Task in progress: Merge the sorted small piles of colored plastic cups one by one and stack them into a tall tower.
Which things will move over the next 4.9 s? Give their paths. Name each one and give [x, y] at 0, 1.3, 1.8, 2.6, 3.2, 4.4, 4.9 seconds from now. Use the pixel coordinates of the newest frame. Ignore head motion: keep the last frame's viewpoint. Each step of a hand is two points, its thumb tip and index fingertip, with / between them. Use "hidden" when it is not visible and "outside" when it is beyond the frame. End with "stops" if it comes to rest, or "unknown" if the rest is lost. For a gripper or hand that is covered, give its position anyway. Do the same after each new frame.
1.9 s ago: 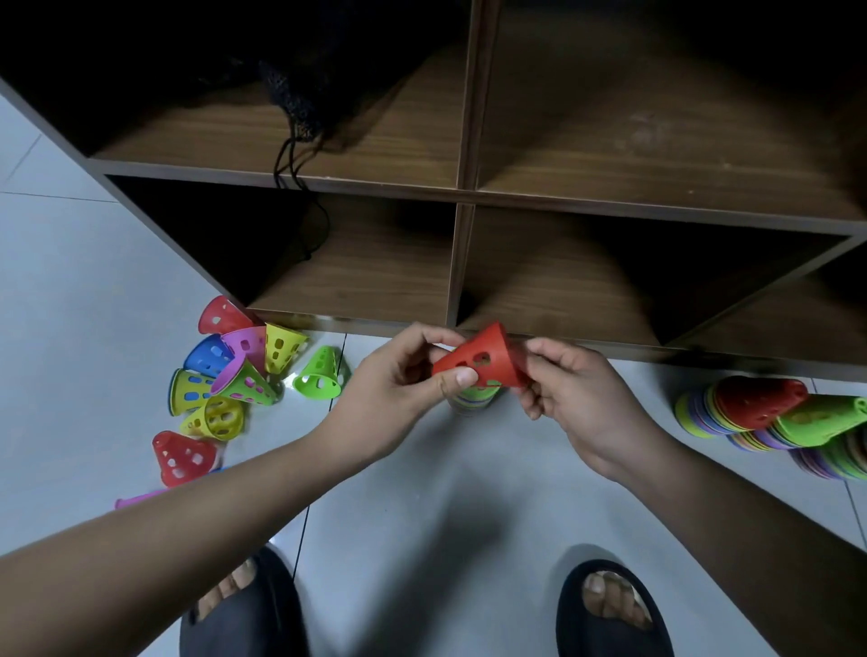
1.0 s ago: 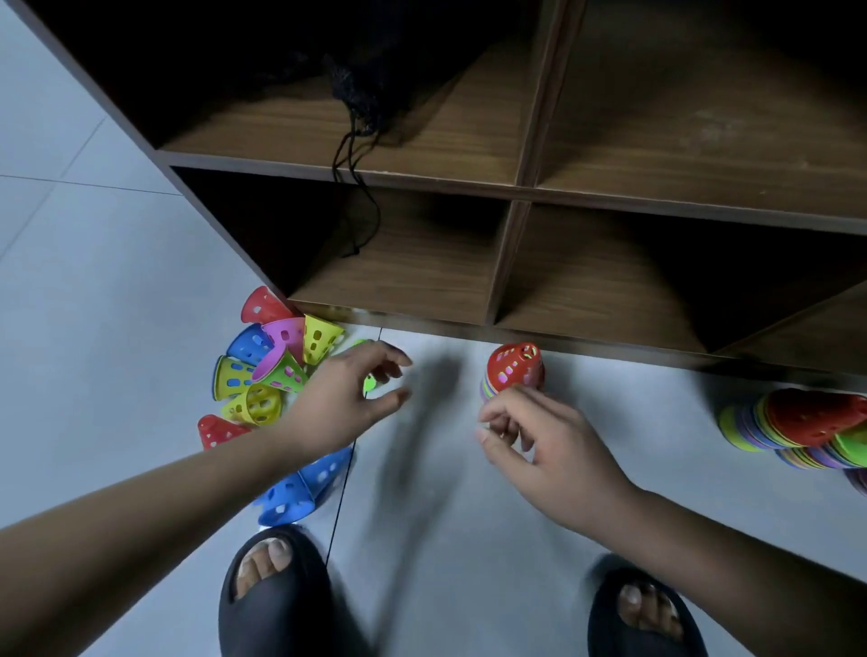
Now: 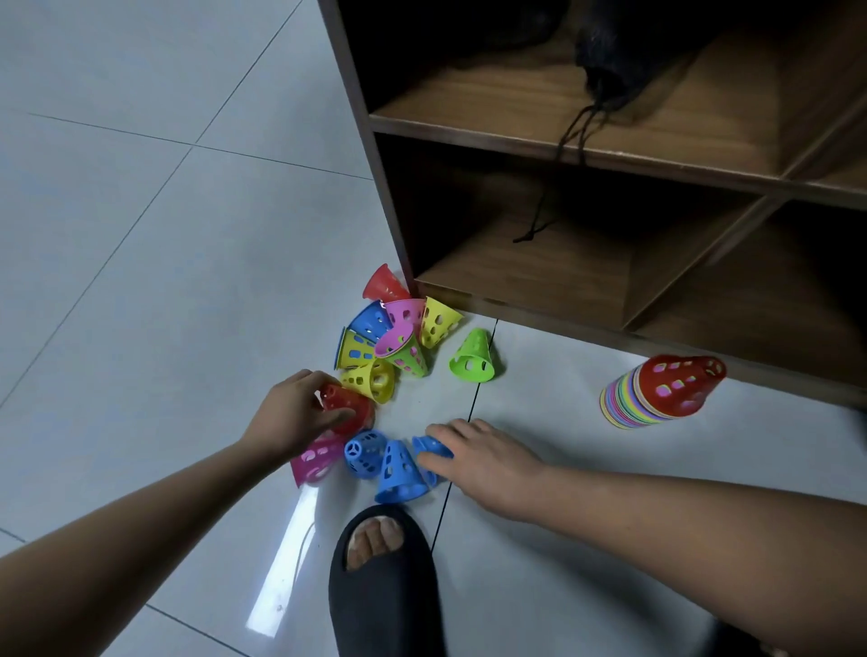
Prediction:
red perforated cup: [345, 406] [720, 349] [690, 385] hidden hidden hidden hidden
blue perforated cup: [431, 454] [821, 349] [749, 350] [682, 381] [682, 381] hidden hidden
blue perforated cup: [398, 474] [398, 474] [398, 474] [398, 474] [395, 464] [642, 356] [675, 391]
blue perforated cup: [364, 452] [364, 452] [364, 452] [364, 452] [361, 455] [573, 373] [722, 333]
left hand: [351, 412]/[338, 391] [711, 356]/[679, 321] [699, 410]/[682, 352] [402, 423]/[399, 403] [360, 475]/[366, 428] [574, 385]/[554, 342] [702, 345]/[679, 308]
right hand: [477, 469]/[430, 451] [816, 369]/[840, 326] [770, 364]/[807, 335] [534, 415]/[532, 392] [423, 502]/[382, 489] [635, 378]/[641, 328] [685, 396]/[709, 373]

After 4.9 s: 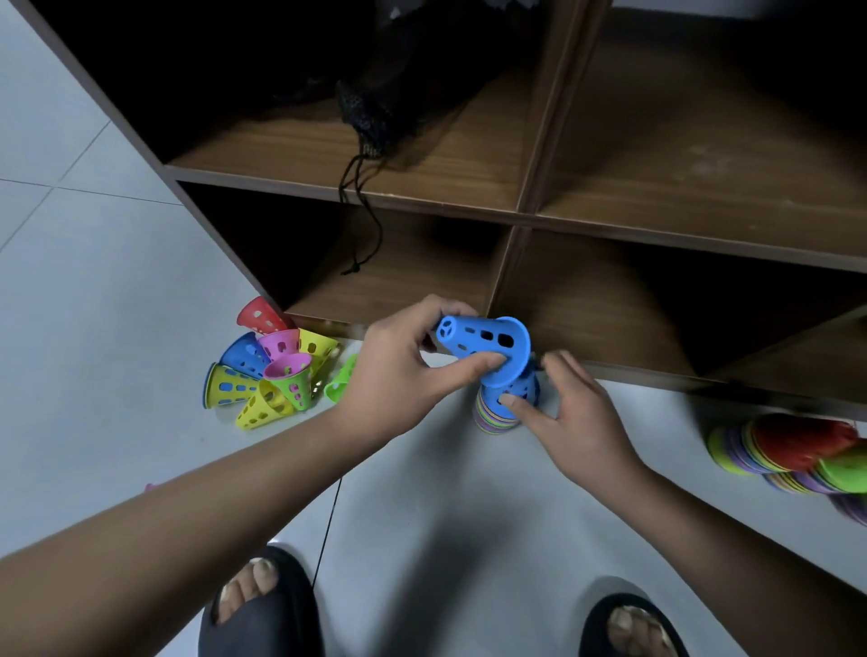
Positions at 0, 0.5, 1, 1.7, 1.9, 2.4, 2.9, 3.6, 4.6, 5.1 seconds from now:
blue perforated cup: [488, 345] [507, 393] [491, 387] [491, 387] [491, 387] [491, 387] [491, 387] hidden hidden hidden
pink perforated cup: hidden hidden hidden [179, 494] [192, 489] [281, 398] [412, 345] [527, 375] [504, 386] [504, 386]
green perforated cup: [340, 381] [340, 381] [340, 381] [341, 385] [342, 391] [358, 395] [501, 354] hidden hidden hidden
left hand: [490, 356]/[473, 324] [503, 415]/[496, 362] [304, 450]/[300, 422] [192, 511]/[190, 478] [202, 505]/[205, 474] [290, 400]/[289, 359] [416, 341]/[410, 309] [528, 383]/[527, 348] [260, 421]/[250, 381] [271, 446]/[261, 406]
right hand: [508, 400]/[520, 378] [561, 403]/[549, 355] [403, 368]/[397, 355] [328, 381]/[363, 380] [325, 393]/[356, 394] [344, 415]/[370, 398] [483, 371]/[504, 335] [520, 424]/[533, 387] [320, 393]/[317, 383] [309, 397]/[302, 387]

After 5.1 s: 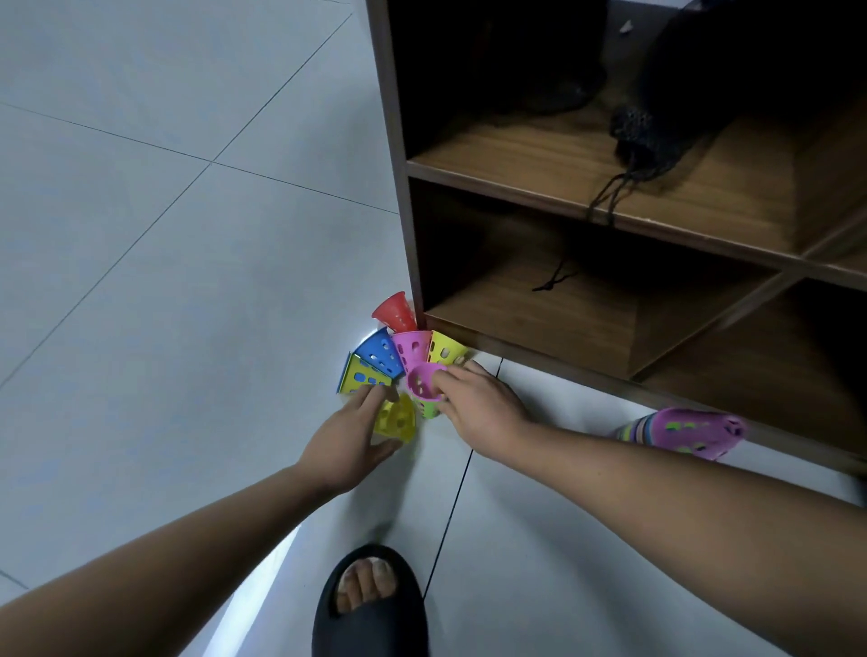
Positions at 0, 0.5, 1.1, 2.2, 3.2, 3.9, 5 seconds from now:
yellow perforated cup: [394, 419] [417, 412] [602, 387] [695, 439] hidden [705, 428] hidden
green cup with pink cup nested inside: [428, 387] [472, 382] [701, 390] hidden hidden hidden hidden
yellow perforated cup: [362, 375] [362, 375] [362, 375] [362, 375] [372, 379] [417, 397] [766, 425]
yellow perforated cup: [447, 350] [447, 350] [447, 350] [447, 350] [443, 356] [492, 348] [717, 466]
left hand: [401, 446]/[397, 404] [438, 440]/[421, 391] [641, 433]/[620, 360] [680, 468]/[694, 407] [356, 413]/[367, 366] [431, 417]/[425, 386] [771, 447]/[752, 390]
right hand: [445, 403]/[440, 393] [496, 382]/[502, 382] [762, 408]/[751, 400] [791, 441]/[788, 419] [474, 371]/[459, 361] [518, 372]/[515, 375] [765, 449]/[772, 440]

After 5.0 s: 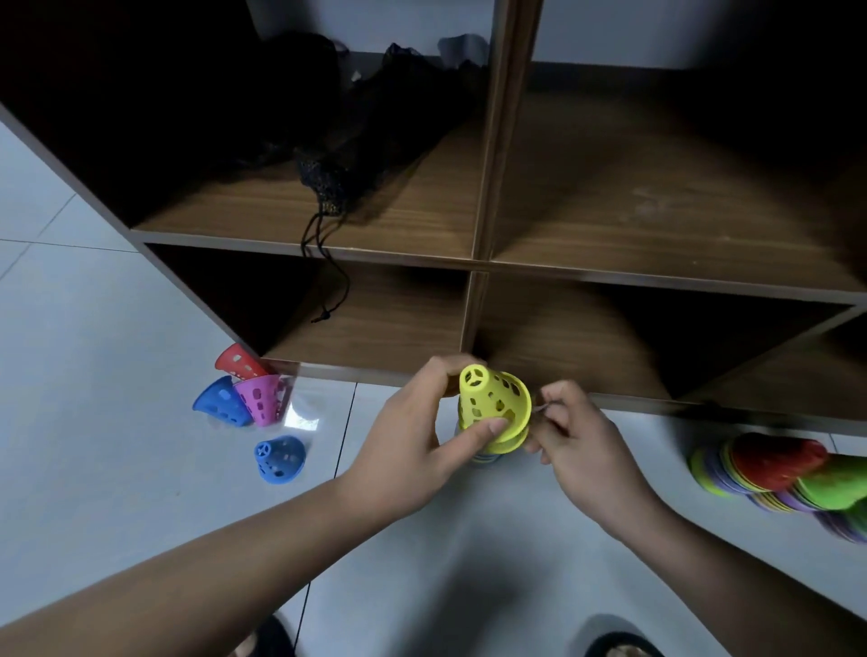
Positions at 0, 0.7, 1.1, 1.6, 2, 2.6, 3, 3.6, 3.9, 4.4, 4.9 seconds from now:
yellow perforated cup: [492, 402] [467, 412] [467, 412] [467, 412] [467, 412] [467, 412] [467, 412] hidden hidden hidden hidden
blue perforated cup: [279, 458] [279, 458] [279, 458] [242, 492] [219, 503] [206, 399] [346, 374] [490, 403] [492, 413] hidden hidden
pink perforated cup: [261, 398] [261, 398] [261, 398] [255, 399] [258, 405] [320, 367] [463, 373] [498, 444] hidden hidden hidden
left hand: [498, 421]/[480, 374] [445, 441]/[439, 396] [313, 454]/[306, 424] [259, 507]/[262, 473] [234, 513]/[238, 480] [235, 404]/[223, 381] [361, 386]/[344, 353] [494, 419]/[480, 377] [502, 431]/[491, 384] [351, 428]/[341, 402] [221, 428]/[208, 402]
right hand: [537, 417]/[533, 409] [473, 392]/[465, 386] [339, 427]/[335, 422] [278, 394]/[270, 398] [277, 404]/[262, 408] [348, 362]/[331, 365] [501, 374]/[495, 365] [540, 419]/[528, 407] [551, 386]/[535, 381] [378, 362]/[364, 366] [231, 387]/[225, 389]

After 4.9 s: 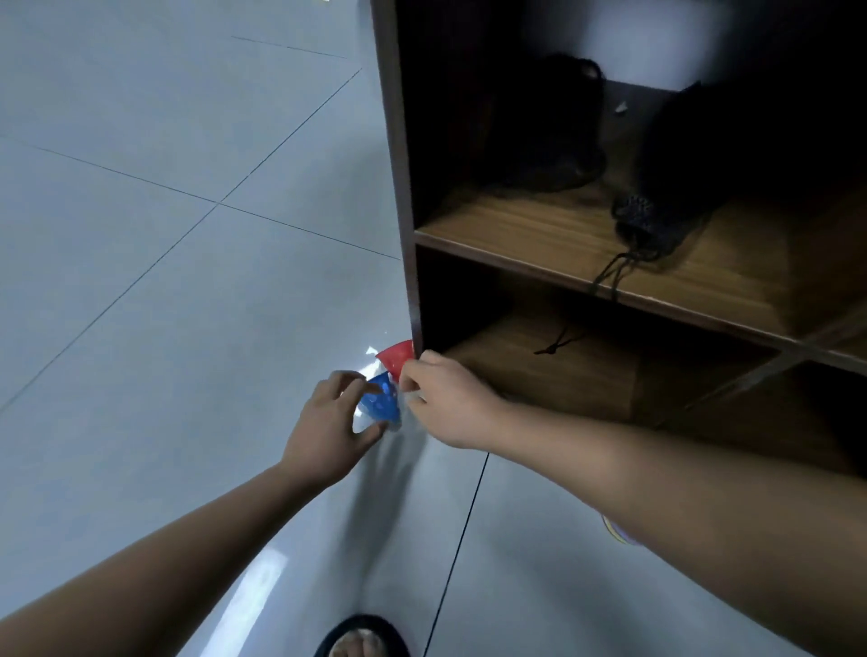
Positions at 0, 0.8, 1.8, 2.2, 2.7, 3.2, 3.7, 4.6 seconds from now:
blue perforated cup: [379, 400] [337, 440] [463, 411] [617, 429] [753, 454] [753, 509] [709, 509] outside
red perforated cup: [397, 359] [400, 344] [529, 426] [698, 464] [738, 510] [725, 543] hidden hidden
multicolored stack of nested cups: [619, 530] [619, 530] [619, 530] [619, 530] [619, 530] [619, 530] [653, 520] outside
left hand: [383, 427]/[375, 397] [325, 449]/[332, 436] [421, 399]/[435, 390] [577, 418]/[583, 408] [702, 439]/[700, 442] [688, 479]/[695, 479] [690, 464]/[677, 479] outside
right hand: [417, 393]/[412, 394] [389, 381]/[378, 361] [551, 408]/[547, 409] [762, 452]/[754, 459] [795, 507]/[790, 515] [755, 520]/[748, 498] [755, 509]/[730, 509] outside

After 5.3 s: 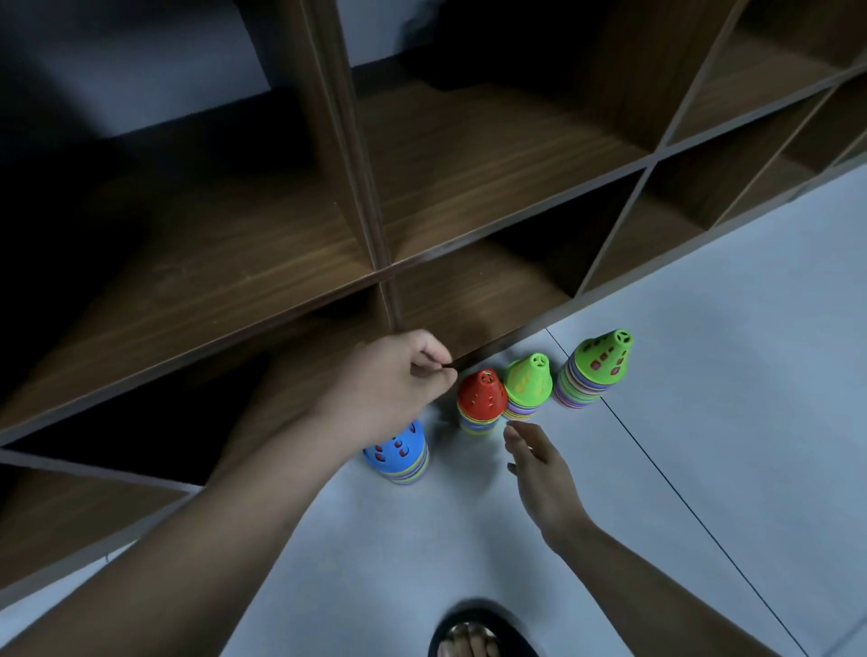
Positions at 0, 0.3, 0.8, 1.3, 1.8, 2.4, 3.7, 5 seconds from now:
red-topped stack of cups: [481, 401] [484, 404] [469, 401] [472, 386] [393, 381] [373, 406] [360, 423] [360, 423]
green-topped stack of cups: [526, 386] [526, 386] [526, 386] [526, 386] [526, 386] [526, 386] [523, 392] [327, 333]
left hand: [455, 372]/[451, 368] [499, 381]/[493, 357] [463, 374]/[458, 356] [480, 358]/[474, 330] [383, 359]/[379, 317] [373, 392]/[369, 354] [525, 382]/[531, 365] [266, 301]/[225, 235]
right hand: [507, 428]/[501, 426] [511, 435]/[509, 426] [488, 438]/[487, 411] [498, 443]/[496, 408] [458, 453]/[447, 413] [440, 478]/[417, 429] [549, 434]/[549, 417] [435, 428]/[412, 373]

